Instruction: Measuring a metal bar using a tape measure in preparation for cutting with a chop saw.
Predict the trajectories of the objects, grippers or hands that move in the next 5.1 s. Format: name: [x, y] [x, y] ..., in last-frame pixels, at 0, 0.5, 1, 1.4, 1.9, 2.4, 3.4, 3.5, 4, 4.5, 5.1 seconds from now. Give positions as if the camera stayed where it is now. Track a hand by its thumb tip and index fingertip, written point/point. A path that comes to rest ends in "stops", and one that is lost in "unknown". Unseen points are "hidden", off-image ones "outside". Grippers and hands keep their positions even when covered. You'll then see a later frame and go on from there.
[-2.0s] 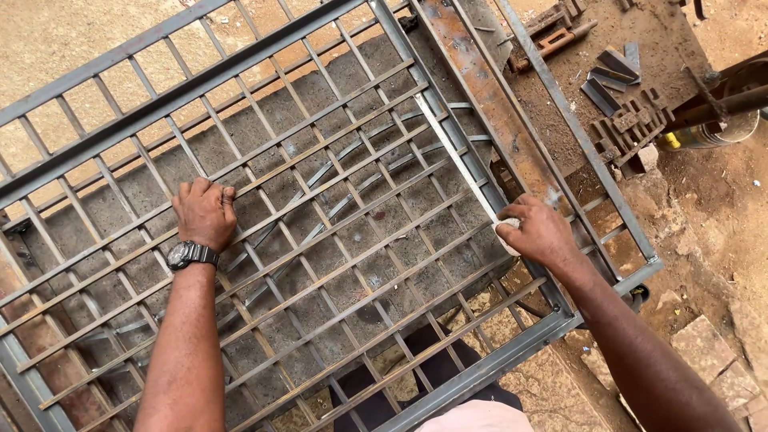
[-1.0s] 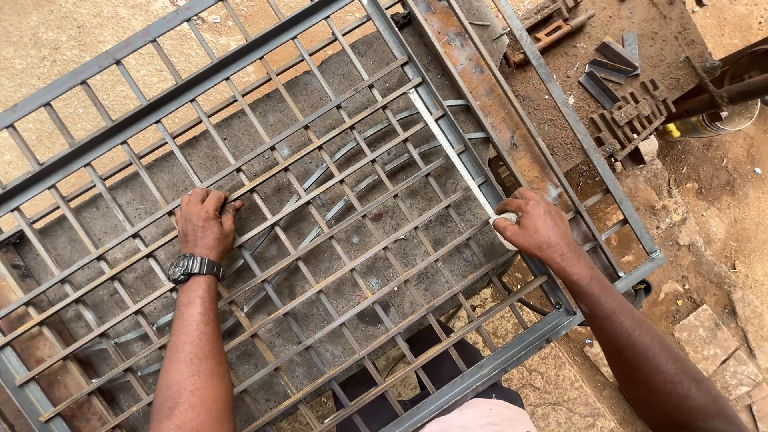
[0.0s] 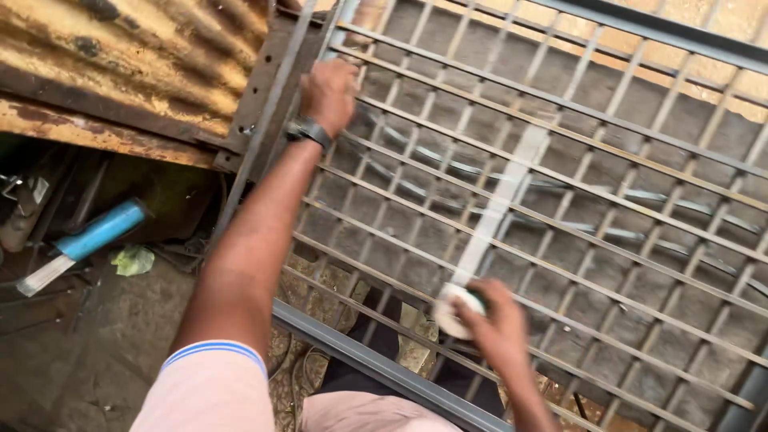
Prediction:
white tape measure: [456, 310] [283, 208] [279, 193] [282, 195] [513, 308] [746, 400] [764, 386] [764, 386] [762, 383] [751, 382] [332, 208]
square steel grille rod: [588, 113] [588, 113] [588, 113] [588, 113] [588, 113] [548, 96] [567, 88] [567, 88] [567, 85] [562, 84] [547, 85]
left hand: [358, 85]/[362, 71] [328, 51]/[332, 35] [334, 41]/[335, 32] [332, 41]/[334, 36] [465, 83]/[483, 55] [574, 112]/[575, 100] [579, 100]/[578, 90] [578, 100]/[578, 91] [579, 97]/[575, 92] [553, 88]/[569, 58] [335, 24]/[344, 2]
right hand: [460, 300]/[468, 286] [278, 196]/[296, 191] [273, 181]/[291, 179] [275, 184]/[292, 181] [515, 297]/[525, 287] [753, 388]/[757, 383] [766, 373]/outside outside [767, 370]/outside [751, 366]/[761, 359] [329, 193]/[339, 187]

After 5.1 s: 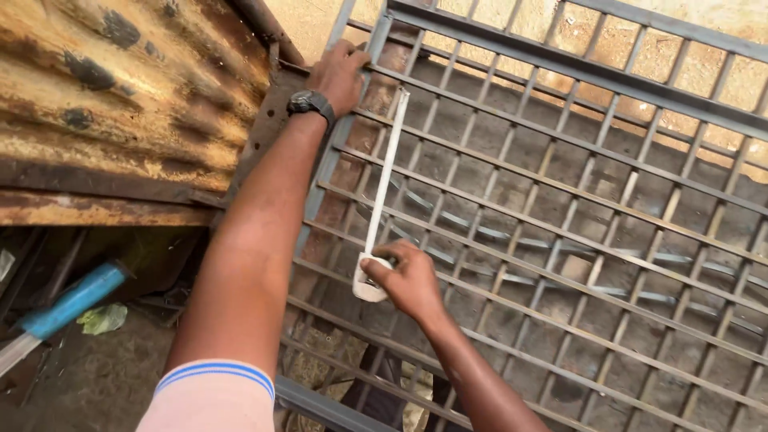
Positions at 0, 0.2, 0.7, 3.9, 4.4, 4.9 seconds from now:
white tape measure: [371, 278] [331, 248] [325, 230] [449, 316] [443, 370] [453, 411]
square steel grille rod: [576, 139] [543, 126] [532, 119] outside stops
right hand: [369, 263]/[375, 254] [327, 232]/[339, 226] [321, 215]/[333, 213] [437, 305]/[435, 300] [433, 362]/[428, 350] [444, 403]/[440, 387]

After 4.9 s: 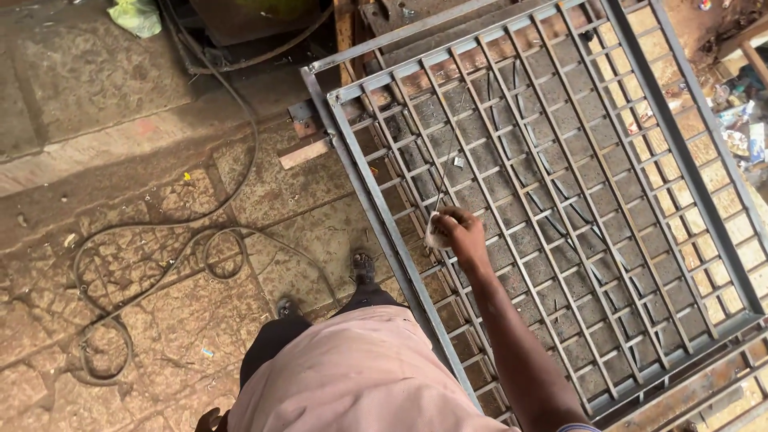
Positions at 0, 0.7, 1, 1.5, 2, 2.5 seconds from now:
white tape measure: [438, 230] [407, 256] [325, 250] [157, 249] outside outside
left hand: [227, 412]/[211, 410] [227, 418]/[215, 412] outside outside outside outside
right hand: [442, 217]/[439, 213] [407, 248]/[404, 241] [317, 248]/[318, 232] [145, 248]/[146, 229] unknown

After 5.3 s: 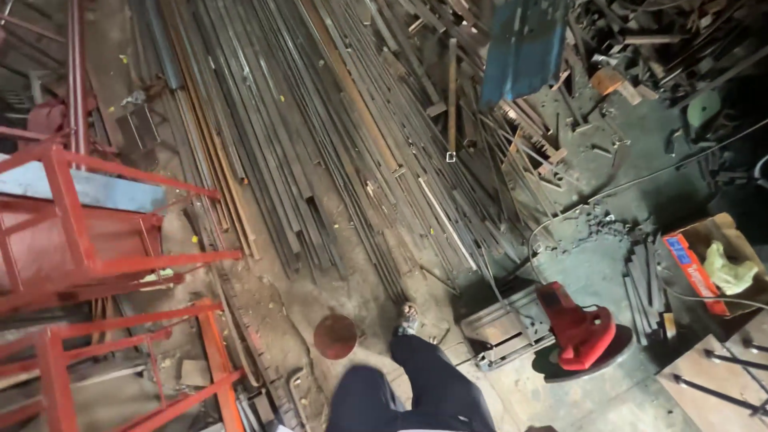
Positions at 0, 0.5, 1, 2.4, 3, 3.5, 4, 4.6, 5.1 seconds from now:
long thin grey metal bar: hidden hidden [494, 238] [492, 272] [504, 317] [508, 326] [512, 335] [513, 343] [501, 353]

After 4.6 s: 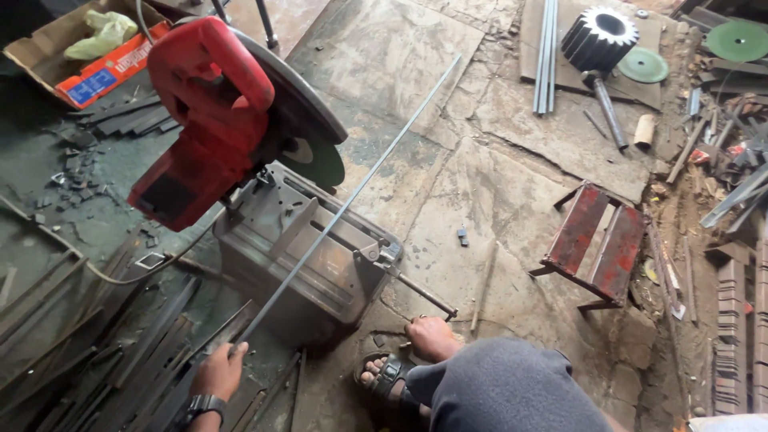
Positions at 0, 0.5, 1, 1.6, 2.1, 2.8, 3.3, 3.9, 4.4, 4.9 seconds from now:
white tape measure: hidden [375, 313] [311, 345] outside [204, 403] [245, 381] [247, 377] [221, 361] stops
long thin grey metal bar: [330, 226] [349, 237] [349, 237] [349, 237] [349, 237] [360, 213] [358, 210] [315, 228] [305, 238] [303, 239]
left hand: [244, 345]/[234, 352] [337, 341]/[304, 307] [353, 357]/[293, 332] unknown
right hand: [415, 342]/[416, 339] [370, 290]/[362, 282] [317, 334]/[310, 328] [430, 197]/[426, 199] [372, 211]/[368, 213] [373, 184]/[371, 190] [374, 185]/[372, 191] [368, 209]/[363, 197] [337, 231]/[334, 226] [335, 232]/[334, 226]

